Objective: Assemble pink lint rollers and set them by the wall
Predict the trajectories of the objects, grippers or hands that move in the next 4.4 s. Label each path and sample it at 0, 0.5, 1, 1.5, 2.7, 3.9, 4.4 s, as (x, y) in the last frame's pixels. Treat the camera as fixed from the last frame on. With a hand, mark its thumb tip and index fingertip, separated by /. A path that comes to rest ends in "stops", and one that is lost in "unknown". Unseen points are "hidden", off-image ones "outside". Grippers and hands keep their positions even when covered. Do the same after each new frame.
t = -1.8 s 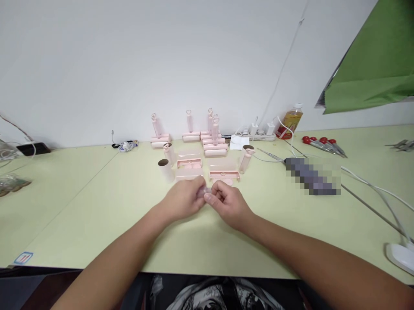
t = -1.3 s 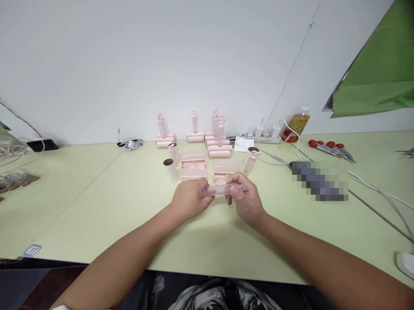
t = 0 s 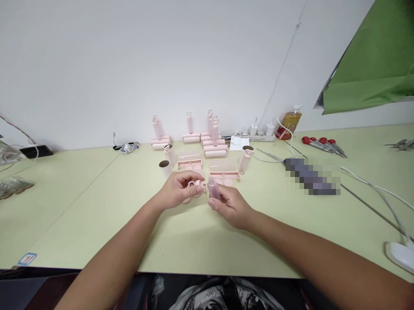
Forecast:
translucent pink handle: (214, 190) (212, 193) (209, 190) (209, 192) (159, 181) stops
small pink cap with hanging loop: (196, 187) (193, 189) (171, 191) stops
left hand: (204, 188)/(202, 184) (195, 192)/(197, 191) (168, 193)/(168, 189) (170, 182)/(173, 180) (168, 176)/(157, 176) (152, 170)/(148, 174) (155, 171)/(151, 175)
right hand: (208, 201)/(218, 205) (205, 200)/(217, 204) (206, 198)/(216, 202) (206, 200)/(219, 202) (203, 211)/(201, 209) (203, 210)/(200, 211) (202, 212)/(199, 212)

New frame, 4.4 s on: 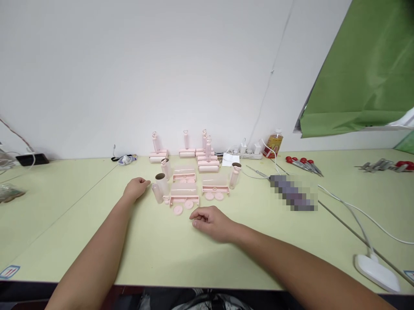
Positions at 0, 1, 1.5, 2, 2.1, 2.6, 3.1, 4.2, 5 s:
white lint roll: (162, 183) (162, 183) (162, 185) (158, 179) (162, 190) (174, 211) (182, 210) (182, 205) (184, 209)
round pink end disc: (189, 204) (189, 204) (189, 204) (194, 225) (193, 227) (200, 220) (196, 206) (195, 200) (195, 200)
left hand: (151, 184)/(147, 187) (165, 180)/(161, 183) (164, 183)/(161, 183) (151, 169)/(144, 168) (161, 176)/(155, 170) (191, 211)/(191, 193) (197, 219)/(196, 201) (198, 211)/(193, 196) (199, 213)/(193, 192)
right hand: (193, 224)/(190, 224) (193, 225)/(190, 223) (191, 232)/(186, 222) (195, 231)/(190, 225) (195, 230)/(192, 230) (198, 224)/(199, 222) (196, 209)/(201, 212) (200, 208)/(203, 191) (204, 213)/(207, 186)

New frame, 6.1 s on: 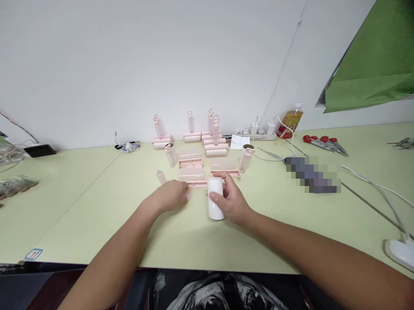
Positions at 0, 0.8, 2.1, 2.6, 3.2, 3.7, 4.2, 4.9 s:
white lint roll: (216, 199) (212, 195) (206, 198) (209, 198) (210, 195) (213, 196) stops
round pink end disc: (188, 195) (194, 188) (192, 184) (197, 186) (202, 181) hidden hidden hidden
pink roller housing: (195, 185) (195, 185) hidden hidden hidden (194, 185) (193, 194) (191, 191)
left hand: (188, 196)/(185, 199) (196, 195)/(189, 196) (202, 194)/(182, 191) (203, 198)/(187, 190) (203, 197)/(205, 184) (199, 186)/(202, 182) (192, 197)/(186, 200) (198, 181)/(199, 170)
right hand: (209, 194)/(213, 178) (215, 189)/(222, 181) (206, 205)/(199, 191) (205, 210)/(198, 188) (204, 204)/(203, 180) (207, 201)/(209, 175) stops

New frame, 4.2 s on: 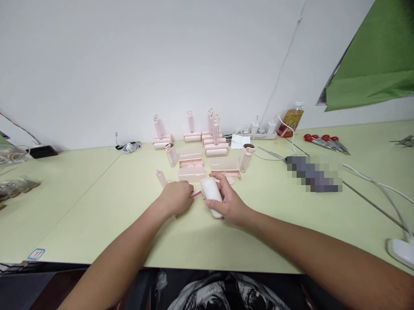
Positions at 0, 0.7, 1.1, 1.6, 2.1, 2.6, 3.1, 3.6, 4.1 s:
white lint roll: (213, 197) (213, 198) (216, 187) (211, 189) (209, 191) (204, 194) (212, 194) (212, 194) (210, 200)
pink roller housing: (193, 195) (191, 191) (200, 188) (202, 191) (202, 195) (199, 197) (203, 197) (206, 207) (208, 214)
left hand: (192, 197)/(187, 200) (198, 182)/(199, 170) (202, 183)/(198, 165) (198, 172)/(199, 169) (201, 177)/(198, 173) (197, 180)/(196, 177) (203, 178)/(203, 173) (202, 182)/(203, 181) (205, 183)/(200, 192)
right hand: (207, 202)/(208, 177) (206, 201)/(209, 177) (212, 182)/(219, 173) (207, 184)/(215, 173) (202, 190)/(211, 175) (201, 196)/(208, 175) (207, 201)/(209, 175) (212, 206)/(205, 178) (215, 212)/(197, 190)

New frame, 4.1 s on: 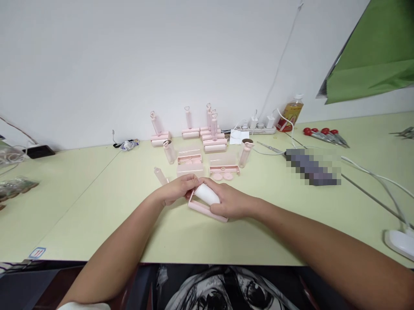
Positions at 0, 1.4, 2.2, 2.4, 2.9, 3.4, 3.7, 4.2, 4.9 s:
white lint roll: (208, 195) (208, 191) (208, 190) (207, 190) (207, 195) (208, 193) (210, 187) stops
pink roller housing: (206, 209) (202, 200) (201, 197) (201, 197) (201, 203) (202, 203) (204, 196) (204, 192) (208, 195)
left hand: (204, 179)/(198, 188) (205, 176)/(205, 193) (205, 176)/(202, 189) (204, 177)/(202, 188) (203, 183)/(197, 189) (205, 181)/(198, 187) (199, 173)/(201, 179) (210, 185)/(208, 181) (209, 180)/(206, 177)
right hand: (213, 208)/(196, 186) (209, 204)/(199, 179) (209, 202)/(197, 178) (208, 202)/(197, 177) (204, 208)/(195, 185) (203, 205)/(196, 184) (205, 198)/(200, 175) stops

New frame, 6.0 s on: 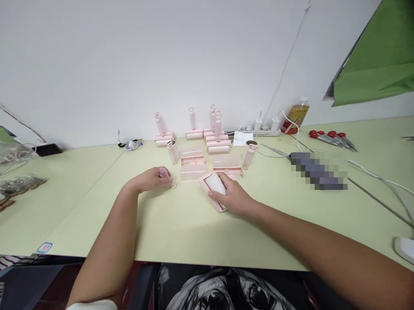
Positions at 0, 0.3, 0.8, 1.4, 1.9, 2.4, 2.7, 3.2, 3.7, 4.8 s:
translucent pink handle: (164, 175) (161, 159) (201, 185) (202, 189) (201, 189) (205, 189) (209, 191) (218, 191) (223, 186) (231, 186)
small pink cap with hanging loop: (173, 185) (173, 185) (173, 185) (173, 185) (173, 185) (173, 185) (173, 185) (186, 187) (202, 189) (208, 191)
white lint roll: (216, 186) (220, 186) (228, 183) (225, 187) (223, 188) (230, 187) (232, 175) (252, 182) (263, 183) (269, 174)
pink roller housing: (212, 194) (214, 191) (219, 184) (216, 188) (215, 191) (219, 190) (222, 183) (239, 187) (247, 186) (256, 180)
left hand: (174, 182)/(166, 182) (171, 160)/(167, 164) (205, 190)/(206, 190) (205, 193)/(205, 193) (207, 193)/(200, 198) (211, 193)/(208, 190) (211, 184)/(200, 183) (177, 181)/(169, 181) (204, 190)/(202, 189) (212, 191)/(205, 199)
right hand: (209, 192)/(209, 179) (212, 185)/(212, 176) (221, 177)/(219, 174) (216, 182)/(217, 175) (213, 184)/(215, 177) (233, 165)/(213, 181) (210, 203)/(210, 207) (211, 192)/(212, 191) (218, 185)/(216, 184) (222, 182)/(217, 186)

